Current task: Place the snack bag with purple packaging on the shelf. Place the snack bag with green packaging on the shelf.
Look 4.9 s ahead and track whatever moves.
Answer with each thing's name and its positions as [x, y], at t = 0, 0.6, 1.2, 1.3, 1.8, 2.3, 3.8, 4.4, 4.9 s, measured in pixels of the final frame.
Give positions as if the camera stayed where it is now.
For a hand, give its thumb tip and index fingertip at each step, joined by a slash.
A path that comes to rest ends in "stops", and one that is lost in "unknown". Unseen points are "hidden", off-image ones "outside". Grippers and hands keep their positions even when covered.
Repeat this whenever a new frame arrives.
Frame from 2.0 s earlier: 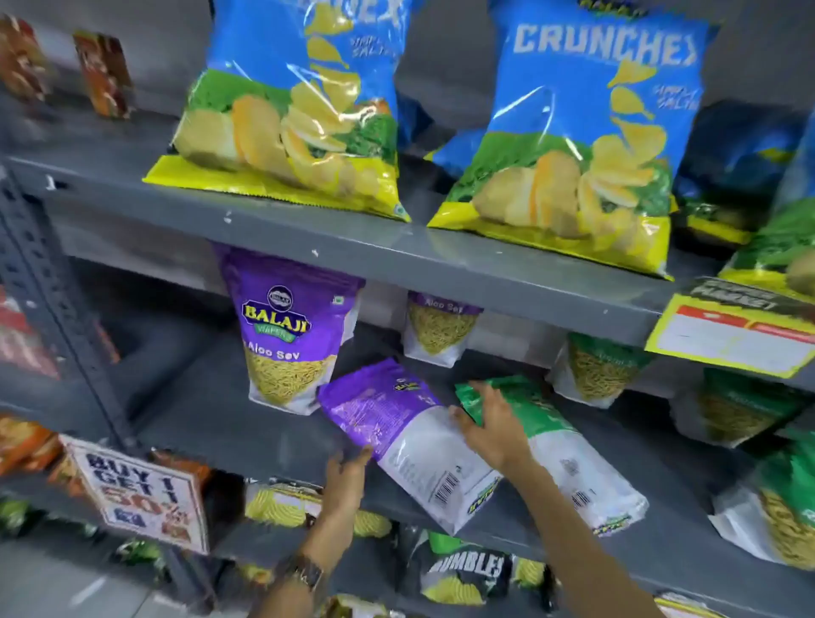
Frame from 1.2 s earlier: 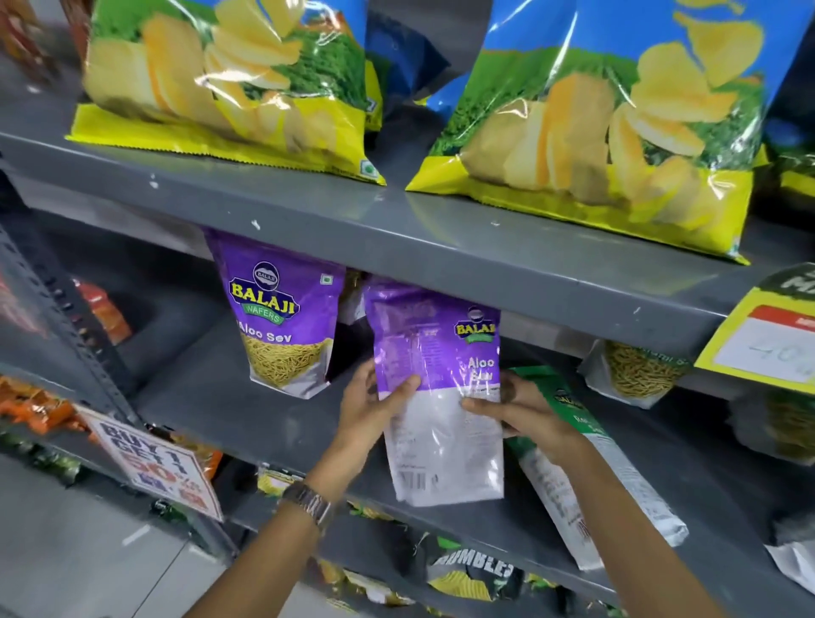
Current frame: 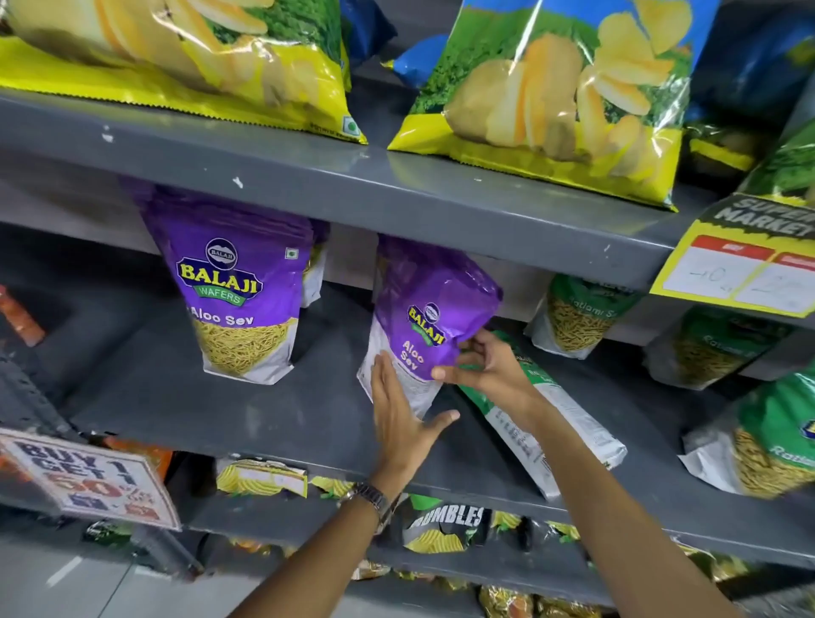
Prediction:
purple Balaji Aloo Sev bag: [424, 326] [403, 326] [405, 321] [406, 319] [397, 330] stops
green Balaji Ratlami Sev bag: [550, 414] [550, 414] [550, 414] [550, 414] [550, 414] [533, 409] [657, 381] [659, 383] [638, 375]
left hand: [466, 407]/[385, 349] [389, 387]/[370, 345] [384, 375]/[356, 325] [382, 377]/[355, 331] [379, 374]/[330, 332] [526, 399]/[511, 405] [632, 475]/[596, 421] [654, 433]/[591, 387] [597, 415]/[566, 362]
right hand: [432, 375]/[441, 340] [421, 346]/[449, 302] [414, 360]/[436, 331] [415, 362]/[436, 337] [457, 367]/[484, 338] [559, 395]/[558, 415] [658, 400]/[673, 374] [679, 420]/[676, 394] [653, 414]/[667, 365]

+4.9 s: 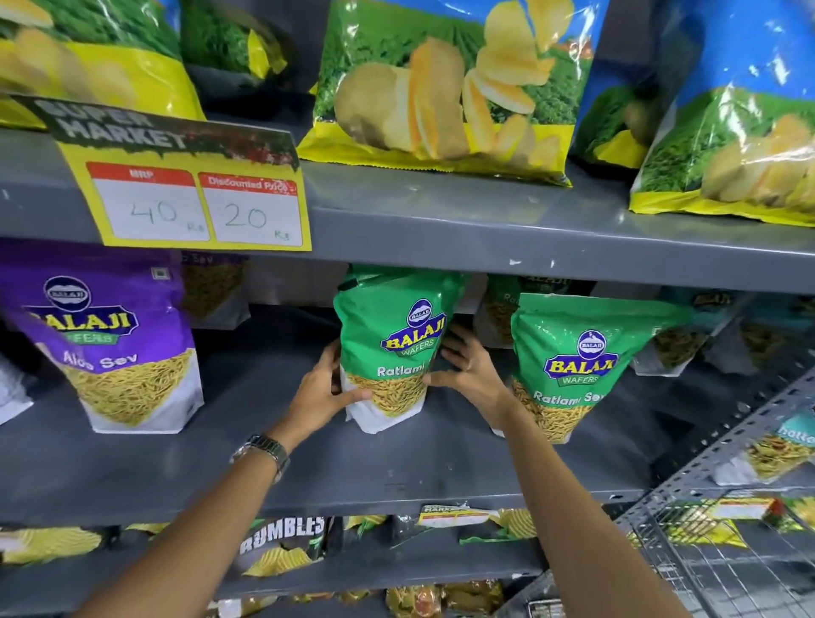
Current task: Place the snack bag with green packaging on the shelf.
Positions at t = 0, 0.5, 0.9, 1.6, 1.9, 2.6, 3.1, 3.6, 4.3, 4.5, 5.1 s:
green Balaji Ratlami Sev bag: [395, 344] [397, 344] [396, 348] [397, 347] [397, 347] [397, 347] [397, 347] [400, 340] [411, 394] [414, 395] [421, 405]
green Balaji Ratlami Sev bag: [577, 364] [577, 364] [577, 364] [577, 364] [571, 366] [590, 402] [599, 400] stops
left hand: [372, 393]/[349, 343] [372, 392]/[348, 351] [369, 385]/[352, 358] [469, 442]/[455, 418] [542, 386]/[508, 365] [559, 424]/[542, 422] [482, 448]/[466, 423] [363, 386]/[355, 364] [362, 452]/[350, 420] [363, 454]/[350, 419] [75, 426]/[57, 405]
right hand: [421, 382]/[445, 328] [415, 379]/[443, 352] [415, 382]/[443, 360] [619, 408]/[641, 399] [607, 380]/[586, 369] [633, 419]/[611, 410] [579, 475]/[577, 462] [445, 374]/[436, 360] [451, 428]/[438, 430] [454, 431]/[439, 434] [206, 444]/[214, 432]

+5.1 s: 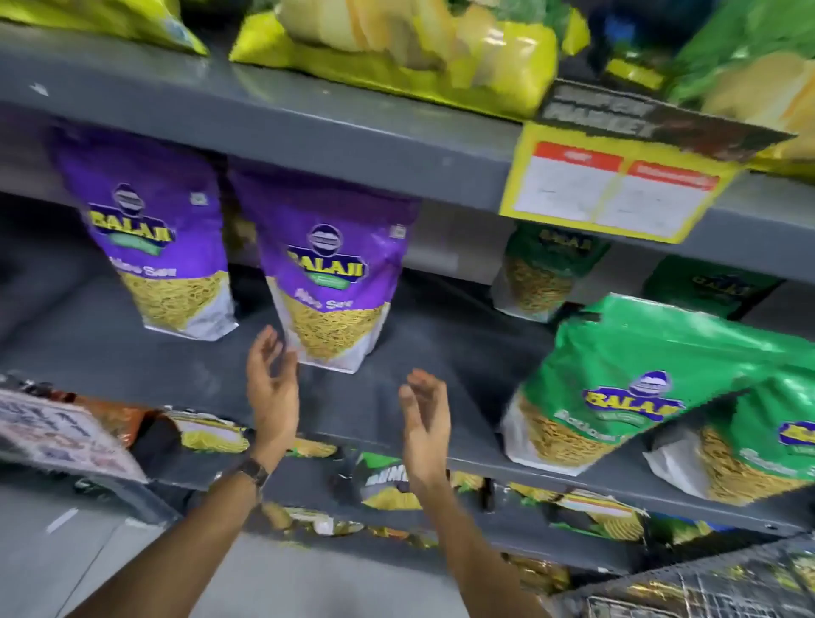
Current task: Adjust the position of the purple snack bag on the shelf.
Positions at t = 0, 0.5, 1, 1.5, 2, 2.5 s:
purple Balaji Aloo Sev bag: [326, 268] [327, 273] [319, 306] [306, 307] stops
purple Balaji Aloo Sev bag: [150, 236] [150, 236] [150, 236] [150, 236] [187, 237] [163, 256]
left hand: [291, 353]/[275, 332] [283, 298]/[292, 300] [274, 354]/[282, 341] [221, 351]/[214, 325] [114, 263]/[113, 256] [94, 290]/[104, 284]
right hand: [401, 390]/[405, 381] [374, 313]/[358, 312] [374, 361]/[359, 362] [319, 418]/[334, 408] [209, 286]/[226, 274] [191, 298]/[183, 301]

